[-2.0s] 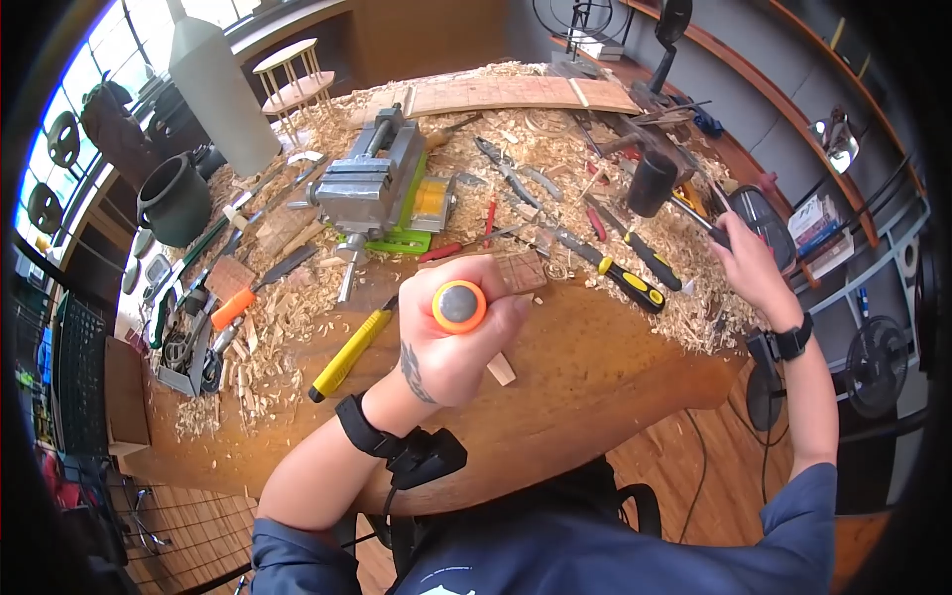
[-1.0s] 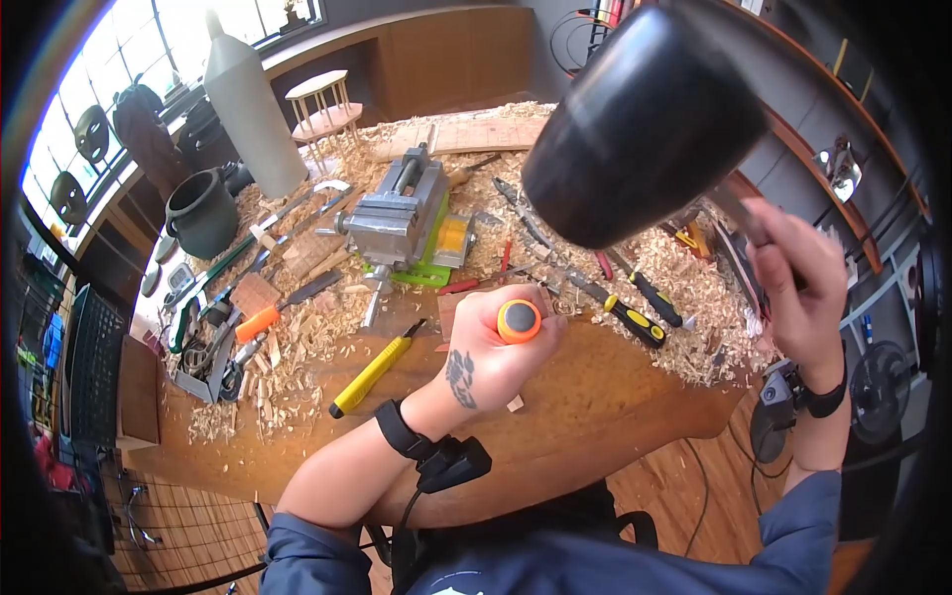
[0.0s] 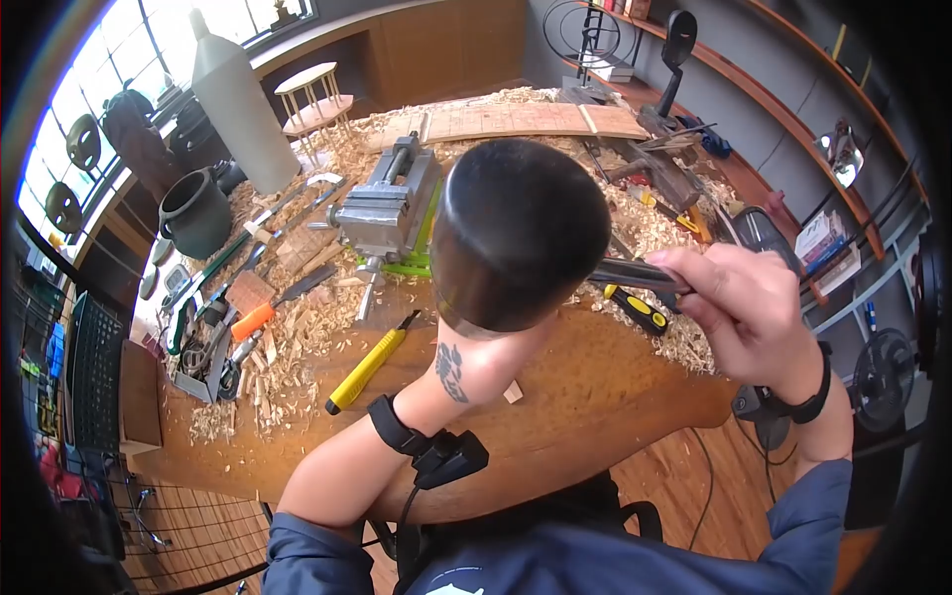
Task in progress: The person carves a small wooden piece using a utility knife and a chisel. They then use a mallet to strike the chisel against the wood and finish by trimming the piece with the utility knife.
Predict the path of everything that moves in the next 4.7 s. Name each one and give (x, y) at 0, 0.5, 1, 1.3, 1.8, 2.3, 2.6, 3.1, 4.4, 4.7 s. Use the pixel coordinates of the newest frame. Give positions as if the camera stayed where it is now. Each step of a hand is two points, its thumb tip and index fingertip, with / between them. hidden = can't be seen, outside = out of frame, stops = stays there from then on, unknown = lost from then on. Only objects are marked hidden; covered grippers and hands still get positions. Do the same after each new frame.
black rubber mallet: (524, 238) (520, 245) (565, 179) (512, 293) (635, 213) (644, 216) stops
orange-handled chisel with metal cap: (507, 311) (503, 314) (498, 316) (495, 320) (489, 326) (491, 323) (494, 320) (476, 347) (456, 347) (445, 416)
small tapered wooden piece: (512, 391) (512, 391) (512, 391) (512, 391) (512, 391) (512, 391) hidden hidden hidden (488, 354)
left hand: (544, 309)/(531, 326) (540, 308)/(525, 332) (535, 333)/(544, 304) (539, 318)/(540, 320) (536, 323)/(512, 343) (539, 321)/(511, 341) (541, 319)/(516, 336) (530, 338)/(495, 354) (519, 352)/(480, 363) (509, 393)/(468, 401)
right hand: (693, 283)/(670, 234) (680, 290)/(658, 244) (699, 266)/(679, 216) (683, 305)/(659, 261) (694, 260)/(690, 248) (687, 262)/(685, 267) (630, 302)/(627, 279) (522, 401)/(498, 353) (524, 400)/(488, 349) (523, 398)/(486, 346)

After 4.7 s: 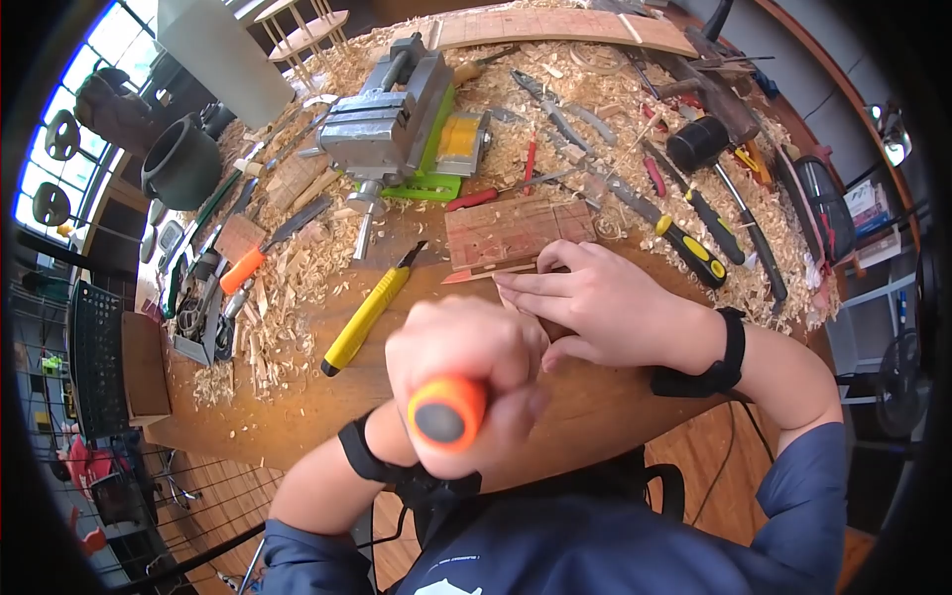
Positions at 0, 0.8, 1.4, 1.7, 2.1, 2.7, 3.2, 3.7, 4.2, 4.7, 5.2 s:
orange-handled chisel with metal cap: (446, 412) (379, 312) (485, 291) (527, 307) (416, 200) (220, 339) (239, 260) (286, 237) stops
yellow utility knife: (369, 314) (369, 314) (369, 314) (369, 314) (369, 314) (369, 314) (369, 314) (369, 314) (377, 291) (380, 300) (419, 311)
small tapered wooden piece: (513, 305) (512, 312) (513, 293) (513, 284) (514, 269) (525, 289) (522, 295) (527, 293) (530, 307) (520, 319) (522, 313)
left hand: (539, 379)/(480, 392) (458, 300)/(419, 321) (528, 288)/(479, 301) (557, 310)/(512, 311) (476, 187)/(435, 213) (148, 264)/(186, 278) (250, 232)/(241, 230) (300, 275)/(303, 249) (355, 326)/(354, 302) (417, 312)/(424, 276) (457, 336)/(474, 303)
right hand: (553, 355)/(511, 290) (536, 367)/(507, 293) (543, 337)/(530, 297) (548, 318)/(536, 303) (554, 277)/(535, 273) (545, 313)/(540, 296) (545, 321)/(531, 295) (546, 323)/(536, 298) (549, 333)/(545, 312) (547, 342)/(533, 310) (546, 341)/(534, 313)

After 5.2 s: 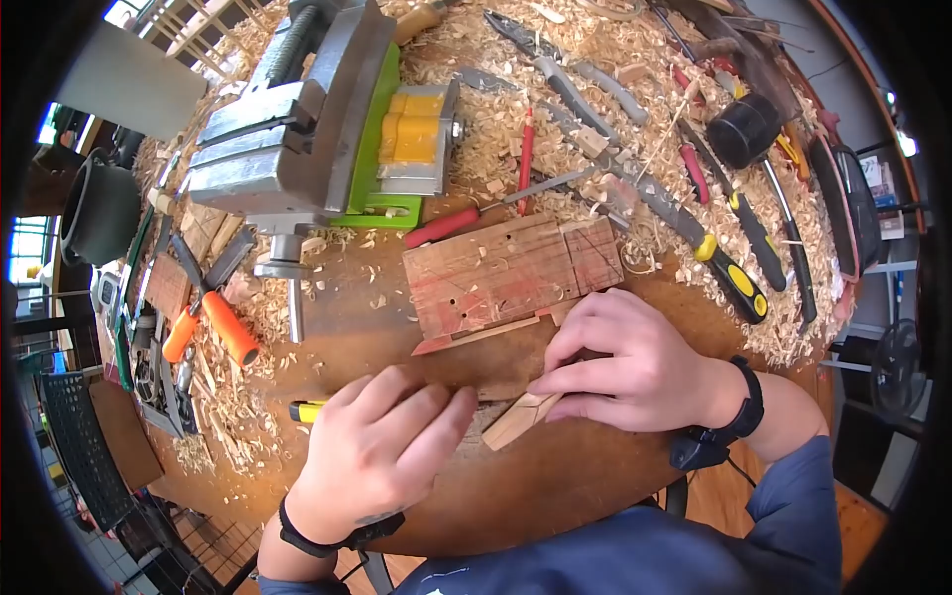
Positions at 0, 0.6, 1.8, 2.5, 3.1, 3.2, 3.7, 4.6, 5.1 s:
yellow utility knife: (390, 409) (406, 419) (388, 422) (415, 427) (411, 427) (407, 428) (386, 428) (413, 438) (419, 442)
small tapered wooden piece: (528, 411) (528, 413) (524, 415) (525, 417) (522, 417) (520, 417) (522, 418) (523, 391) (510, 392)
left hand: (443, 427)/(461, 391) (458, 427)/(489, 407) (436, 425)/(451, 415) (464, 424)/(487, 412) (463, 424)/(479, 415) (457, 426)/(469, 422) (431, 423)/(441, 422) (443, 443)/(478, 402) (460, 434)/(484, 407)
right hand: (555, 417)/(541, 392) (556, 417)/(538, 392) (552, 421)/(532, 393) (554, 418)/(544, 396) (549, 417)/(531, 393) (549, 415)/(531, 393) (550, 413)/(531, 394) (532, 425)/(523, 375) (530, 420)/(510, 384)

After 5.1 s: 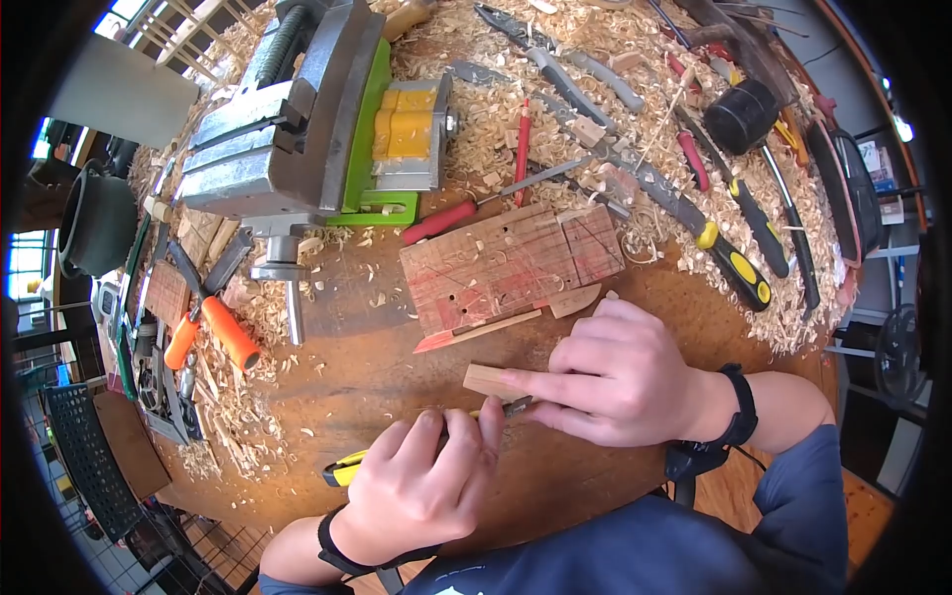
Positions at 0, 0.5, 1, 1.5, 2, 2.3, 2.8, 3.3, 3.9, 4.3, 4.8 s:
yellow utility knife: (424, 440) (413, 448) (405, 453) (388, 434) (407, 419) (409, 417) (393, 414) (349, 408) stops
small tapered wooden piece: (513, 387) (509, 387) (512, 385) (520, 401) (519, 407) (519, 407) (516, 404) (524, 408) (515, 440) (524, 431) (529, 440)
left hand: (464, 431)/(488, 403) (451, 437)/(464, 419) (440, 449)/(454, 421) (415, 431)/(427, 402) (451, 436)/(479, 392) (454, 433)/(483, 390) (436, 430)/(461, 396) (409, 413)/(419, 374) (508, 462)/(499, 449) (509, 453)/(506, 446) (511, 459)/(521, 457)
right hand: (535, 414)/(513, 378) (536, 407)/(516, 381) (537, 408)/(520, 380) (546, 410)/(522, 380) (548, 406)/(525, 379) (547, 406)/(531, 379) (545, 402)/(525, 381) (551, 406)/(539, 389) (533, 457)/(522, 427) (528, 448)/(522, 431) (539, 453)/(523, 441)

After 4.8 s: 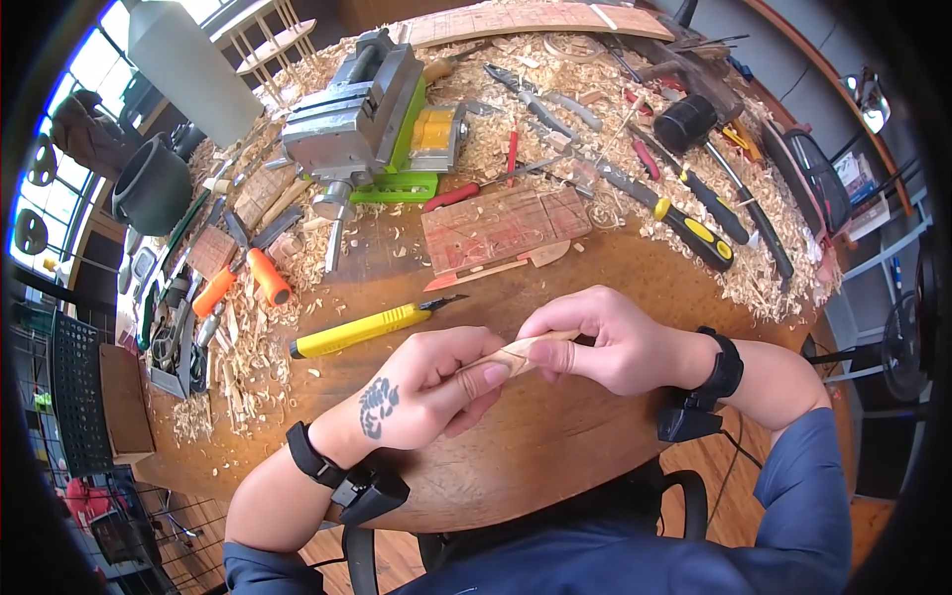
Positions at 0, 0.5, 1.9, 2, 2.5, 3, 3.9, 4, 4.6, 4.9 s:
yellow utility knife: (367, 327) (367, 327) (367, 327) (367, 327) (370, 328) (373, 333) (447, 362) stops
small tapered wooden piece: (518, 354) (524, 355) (515, 356) (514, 359) (540, 354) (542, 354) (551, 362) stops
left hand: (501, 368)/(512, 382) (504, 369)/(515, 385) (494, 370)/(498, 363) (488, 368)/(494, 368) (413, 323)/(425, 281) (425, 331)/(433, 304) (481, 378)/(506, 355) (482, 378)/(506, 354) stops
right hand: (526, 355)/(514, 363) (534, 355)/(518, 367) (529, 359)/(517, 344) (529, 358)/(518, 344) (543, 322)/(548, 316) (550, 343)/(541, 329) (566, 345)/(560, 333) (566, 346)/(561, 334) (574, 340)/(563, 336) (570, 339)/(559, 336)

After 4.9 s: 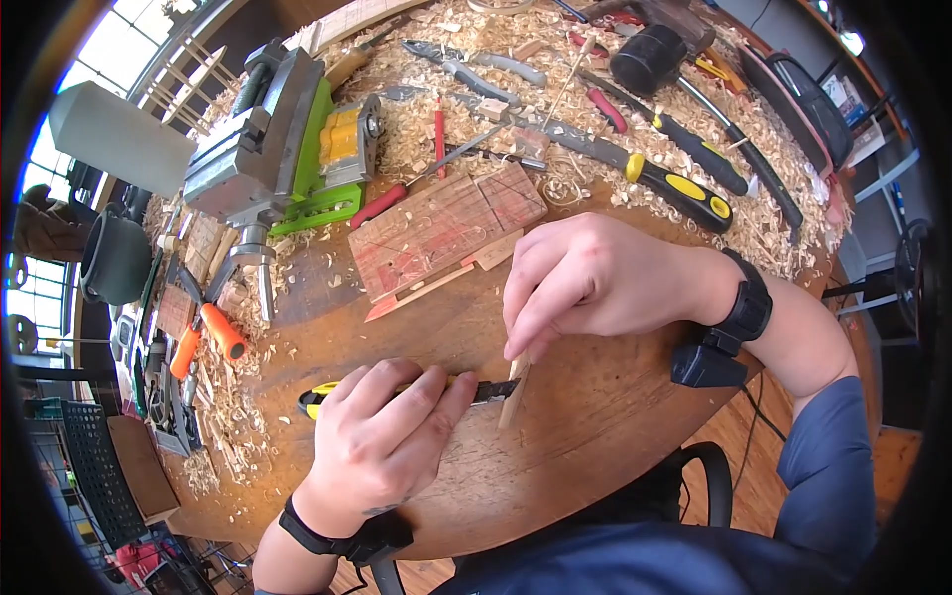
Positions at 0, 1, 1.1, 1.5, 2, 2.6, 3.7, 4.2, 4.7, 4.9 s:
left hand: (441, 416)/(466, 379) (456, 402)/(478, 384) (458, 400)/(481, 383) (463, 395)/(483, 380) (450, 415)/(483, 379) (452, 396)/(465, 384) (440, 413)/(466, 374) (435, 405)/(456, 370) (433, 412)/(455, 373) (439, 404)/(456, 374)

